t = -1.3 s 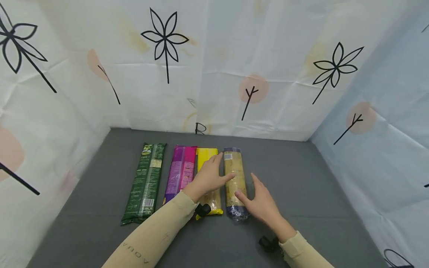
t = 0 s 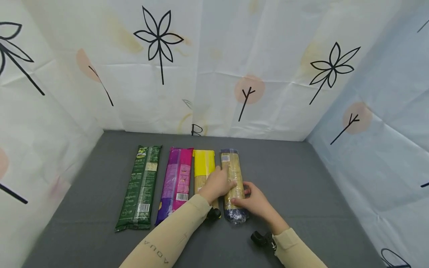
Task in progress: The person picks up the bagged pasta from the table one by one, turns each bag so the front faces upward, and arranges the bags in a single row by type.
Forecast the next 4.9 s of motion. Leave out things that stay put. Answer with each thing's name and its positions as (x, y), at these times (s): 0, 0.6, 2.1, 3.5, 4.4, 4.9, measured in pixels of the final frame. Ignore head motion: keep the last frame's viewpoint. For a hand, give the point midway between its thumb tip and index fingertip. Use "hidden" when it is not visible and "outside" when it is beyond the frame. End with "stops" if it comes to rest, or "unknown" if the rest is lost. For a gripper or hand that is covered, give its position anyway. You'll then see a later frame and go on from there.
clear and navy spaghetti bag: (233, 185) (233, 185) (226, 173) (227, 177) (243, 171) (262, 164)
left hand: (231, 174) (231, 175) (225, 166) (219, 157) (240, 169) (260, 185)
right hand: (236, 192) (234, 191) (229, 191) (238, 186) (252, 178) (270, 169)

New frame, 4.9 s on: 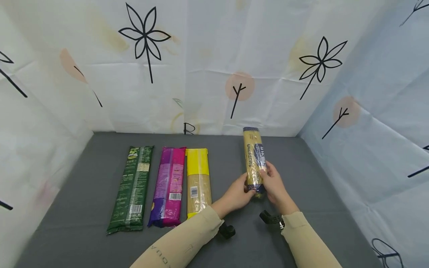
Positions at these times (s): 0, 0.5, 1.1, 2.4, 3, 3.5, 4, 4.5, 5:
left hand: (253, 182) (248, 185) (240, 180) (194, 158) (192, 153) (190, 150) (190, 151) (188, 149) (188, 144)
right hand: (263, 165) (261, 167) (257, 165) (213, 179) (202, 189) stops

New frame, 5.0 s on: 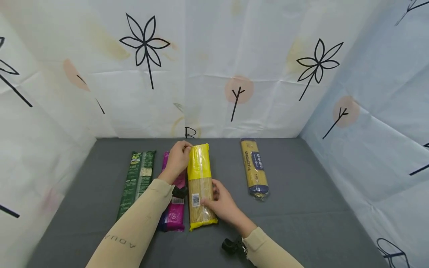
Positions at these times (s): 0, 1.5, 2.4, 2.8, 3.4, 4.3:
yellow spaghetti bag: (200, 185) (211, 164) (211, 170) (210, 169) (207, 171) (209, 175)
right hand: (204, 190) (218, 175) (211, 179) (211, 182) (217, 180) (217, 184)

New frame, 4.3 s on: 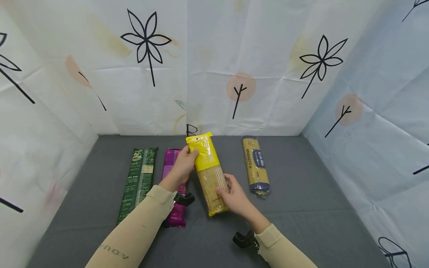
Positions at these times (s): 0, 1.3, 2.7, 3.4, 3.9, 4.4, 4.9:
yellow spaghetti bag: (210, 173) (227, 162) stops
left hand: (196, 147) (222, 172) (223, 174) (223, 175) (208, 172) (180, 155) (178, 152)
right hand: (218, 181) (233, 169) (233, 170) (233, 169) (222, 166) (199, 176) (182, 188)

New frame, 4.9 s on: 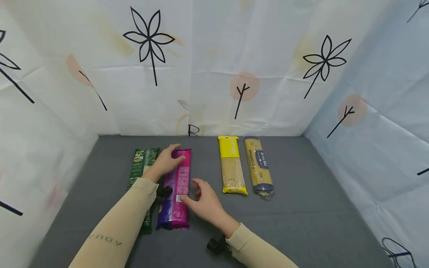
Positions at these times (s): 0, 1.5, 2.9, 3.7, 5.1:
pink and purple spaghetti bag: (176, 188) (180, 189) (185, 174) (194, 168) (188, 165)
left hand: (181, 152) (179, 155) (176, 133) (177, 135) (169, 143)
right hand: (186, 189) (184, 196) (191, 186) (201, 180) (195, 183)

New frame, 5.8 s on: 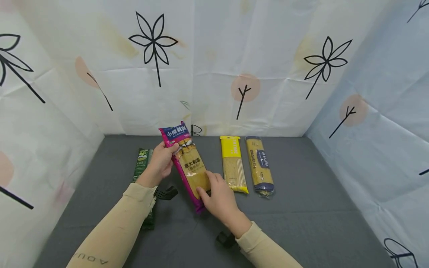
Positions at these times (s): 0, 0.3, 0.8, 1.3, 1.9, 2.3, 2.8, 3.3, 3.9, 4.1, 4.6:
pink and purple spaghetti bag: (190, 166) (190, 168) (191, 172) (195, 169) (200, 171) (202, 168) stops
left hand: (174, 140) (177, 141) (180, 143) (187, 153) (193, 164) (193, 167) (196, 169) (196, 169) (196, 169) (196, 169) (192, 168)
right hand: (200, 181) (202, 179) (200, 184) (203, 181) (206, 181) (207, 177) (209, 174) stops

